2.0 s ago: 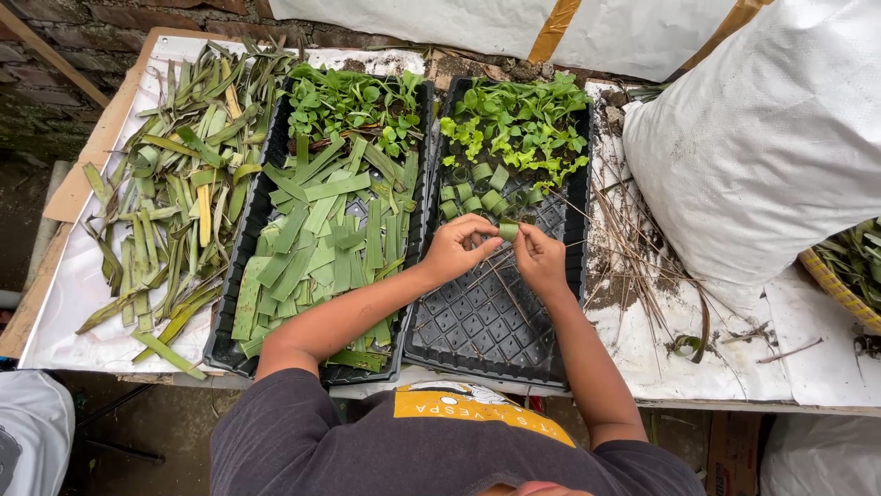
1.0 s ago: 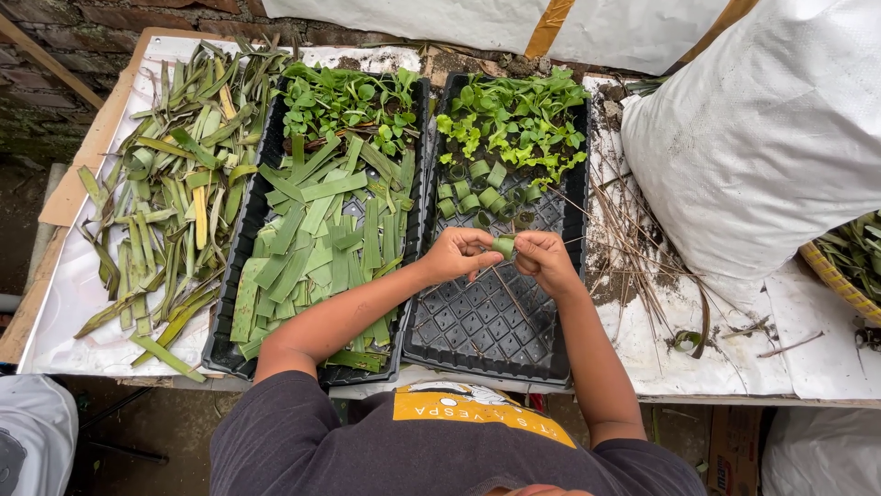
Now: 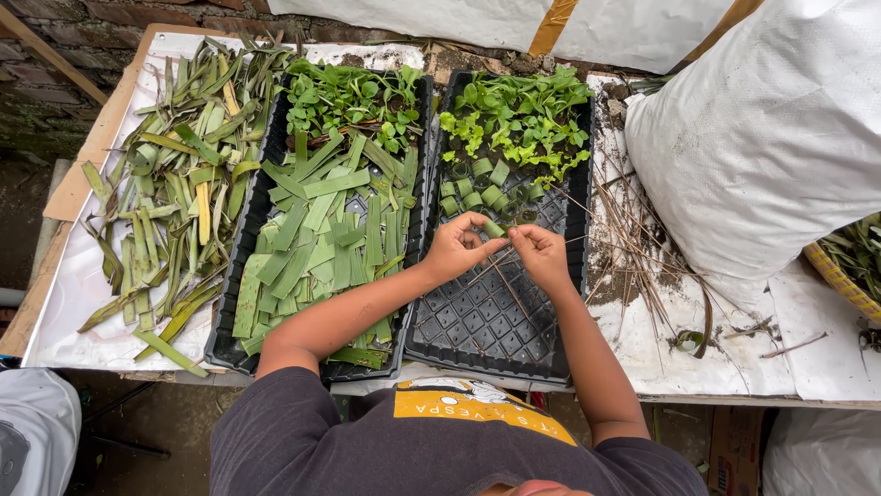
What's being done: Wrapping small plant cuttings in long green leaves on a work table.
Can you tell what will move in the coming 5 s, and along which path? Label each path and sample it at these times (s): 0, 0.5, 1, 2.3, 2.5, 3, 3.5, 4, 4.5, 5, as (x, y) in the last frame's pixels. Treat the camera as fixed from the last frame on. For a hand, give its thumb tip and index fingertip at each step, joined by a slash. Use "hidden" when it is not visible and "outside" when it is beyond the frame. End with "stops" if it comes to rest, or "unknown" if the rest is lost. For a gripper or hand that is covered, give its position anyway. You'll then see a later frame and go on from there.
rolled green leaf ring: (493, 229) (491, 228) (492, 219) (510, 236) (509, 244) (507, 247) (505, 245) (494, 232) (492, 222) (501, 239)
thin brown stick: (486, 269) (486, 269) (486, 269) (486, 269) (493, 274) (508, 285) (483, 270) (480, 273) (485, 272) (493, 267)
left hand: (501, 240)/(499, 229) (500, 239)/(498, 230) (494, 225)/(500, 219) (500, 241)/(504, 239) (505, 263)/(511, 266) (509, 284)/(512, 291) (503, 248)/(505, 255) (492, 222)/(509, 223) (490, 230)/(511, 212) (507, 238)/(522, 234)
right hand: (510, 230)/(506, 238) (508, 229)/(502, 230) (496, 243)/(493, 234) (516, 232)/(510, 239) (513, 231)/(506, 236) (515, 231)/(507, 237) (509, 234)/(504, 240) (499, 238)/(492, 245) (495, 242)/(495, 247) (513, 237)/(507, 238)

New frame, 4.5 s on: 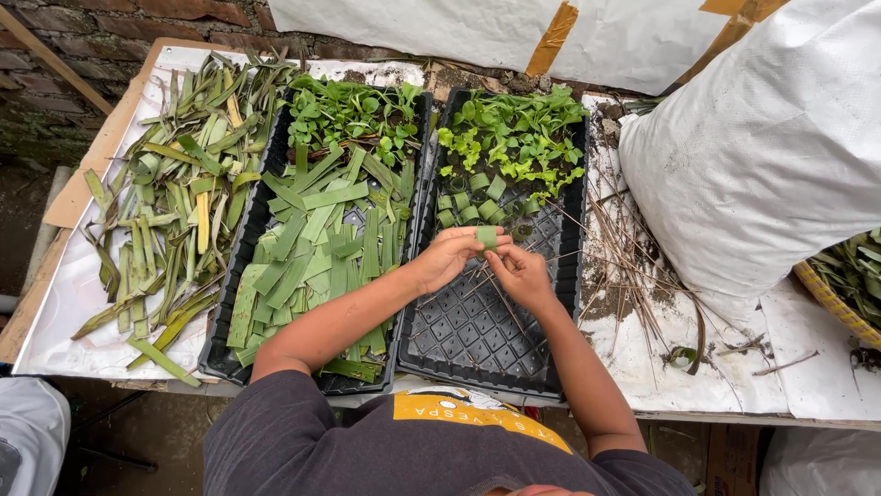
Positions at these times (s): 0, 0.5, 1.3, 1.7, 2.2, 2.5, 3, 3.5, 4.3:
rolled green leaf ring: (486, 237) (495, 253) (490, 254) (492, 258) (486, 270) (485, 285) (491, 267) (490, 249) (490, 236)
thin brown stick: (479, 285) (487, 281) (479, 284) (480, 287) (489, 292) (495, 296) (509, 273) (511, 270) (509, 258)
left hand: (483, 244)/(505, 227) (500, 252)/(514, 248) (492, 256)/(505, 252) (490, 265)/(509, 264) (483, 276)/(506, 280) (460, 282)/(489, 286) (487, 247)/(489, 263) (489, 245)/(490, 251) (486, 240)/(488, 236)
right hand: (489, 257)/(488, 261) (507, 251)/(501, 252) (504, 256)/(495, 257) (503, 257)/(493, 258) (498, 268)/(488, 265) (494, 281)/(486, 277) (504, 267)/(497, 255) (505, 263)/(500, 250) (528, 253)/(516, 236)

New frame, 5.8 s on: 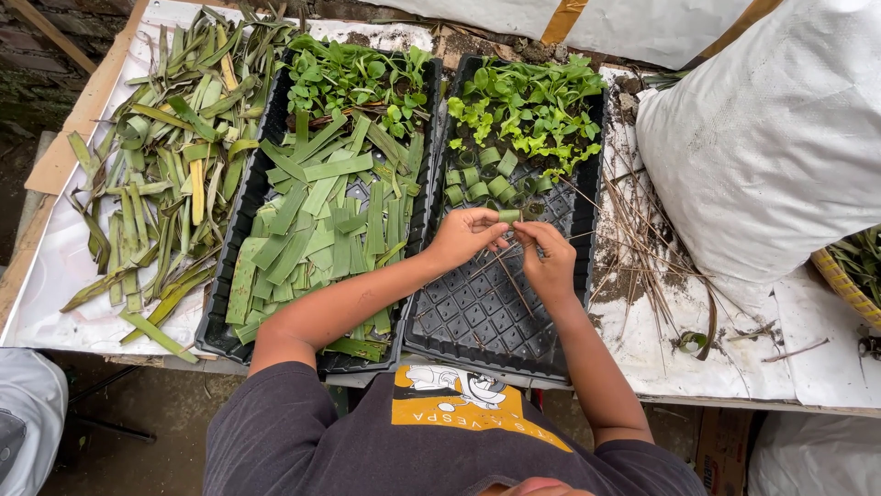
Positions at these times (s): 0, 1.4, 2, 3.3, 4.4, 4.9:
right hand: (520, 230)/(515, 225) (520, 237)/(532, 237) (520, 236)/(527, 245) (526, 227)/(539, 222) stops

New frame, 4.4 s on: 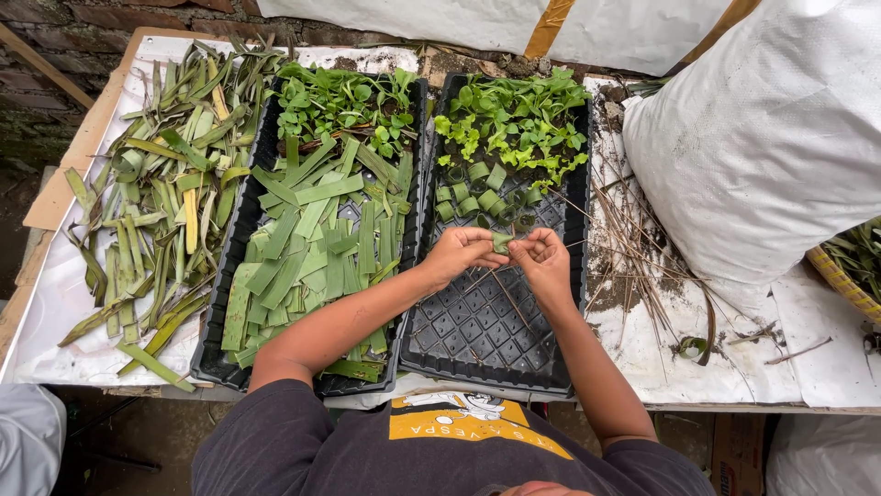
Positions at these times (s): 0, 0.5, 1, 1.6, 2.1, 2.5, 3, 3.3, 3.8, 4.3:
rolled green leaf ring: (501, 242) (502, 240) (503, 237) (504, 232) (502, 233) (505, 236) (506, 230) (498, 234) (505, 242) (484, 225)
left hand: (493, 245)/(504, 240) (498, 245)/(506, 237) (500, 246)/(508, 234) (505, 247)/(506, 229) (500, 240)/(504, 234) (497, 238)/(508, 233) (495, 229)/(494, 214) (498, 235)/(496, 214) (490, 228)/(491, 209) (407, 199)/(413, 192)
right hand: (513, 242)/(529, 237) (515, 242)/(532, 239) (515, 240)/(530, 236) (515, 241)/(532, 221) (515, 244)/(533, 224) (516, 243)/(536, 221) (513, 245)/(536, 227) (505, 251)/(527, 230) (516, 254)/(525, 231) (523, 265)/(502, 251)

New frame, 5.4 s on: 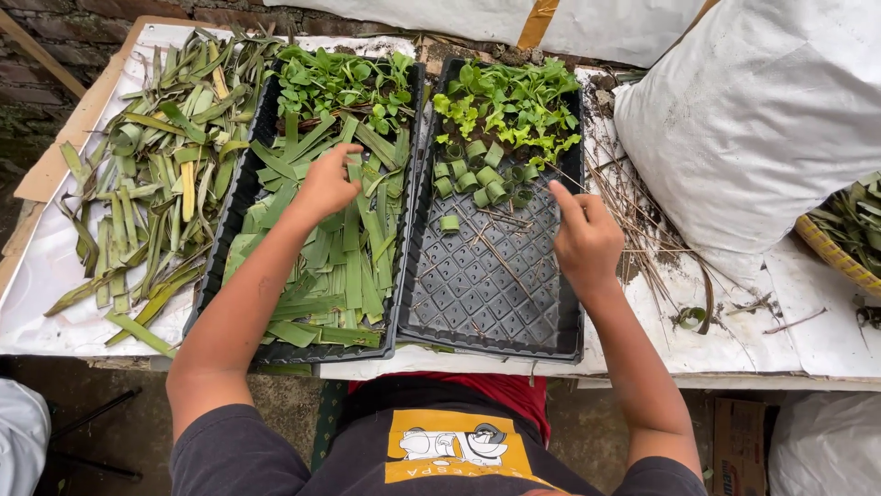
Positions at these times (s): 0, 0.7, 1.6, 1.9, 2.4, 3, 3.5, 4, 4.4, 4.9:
thin brown stick: (571, 182) (511, 216) stops
left hand: (356, 184)/(360, 151) (373, 216)/(343, 216) (336, 204)/(320, 202) (318, 160)/(310, 165) (334, 199)/(320, 184) (345, 161)/(344, 161) (317, 168)/(302, 133) (325, 194)/(308, 182) (308, 157)/(302, 149) (326, 166)/(308, 142)
right hand: (576, 206)/(552, 188) (541, 223)/(526, 219) (541, 220)/(523, 220) (539, 221)/(522, 222) (540, 221)/(522, 221) (541, 222)/(523, 222) (535, 220)/(517, 222) stops

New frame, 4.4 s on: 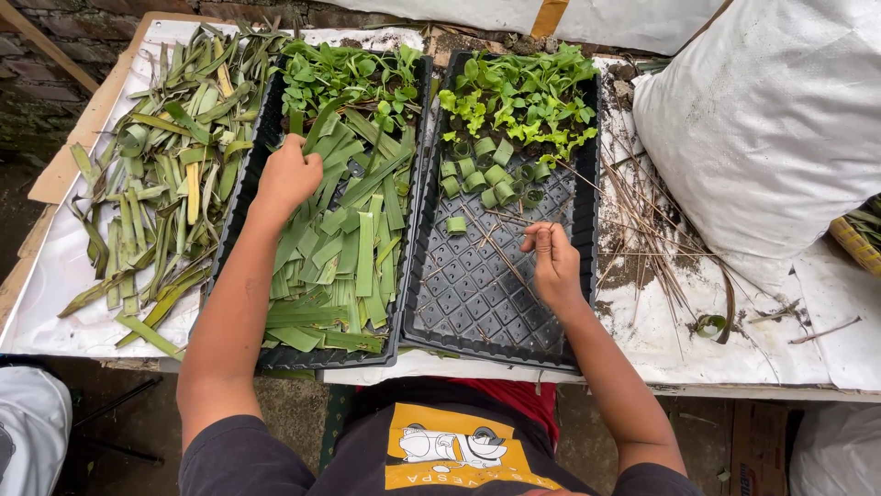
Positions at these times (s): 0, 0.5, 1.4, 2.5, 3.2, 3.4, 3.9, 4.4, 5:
flat light green leaf strip: hidden hidden hidden hidden hidden hidden (372, 193) (497, 180) (525, 179)
flat green leaf strip: hidden hidden hidden (340, 141) (359, 143) (398, 150) (391, 146) stops
left hand: (311, 161)/(306, 152) (330, 171)/(311, 145) (334, 145)/(323, 151) (327, 159)/(305, 131) (347, 161)/(352, 155) (386, 183)/(385, 156) (383, 198)/(375, 188) (477, 213)/(483, 197) (527, 176)/(540, 160)
right hand: (544, 230)/(525, 232) (544, 229)/(525, 233) (543, 230)/(526, 234) (542, 231)/(524, 234) (542, 231)/(523, 234) (545, 233)/(525, 235) (535, 238)/(516, 241) (513, 212)/(511, 189) (530, 195)/(520, 218)

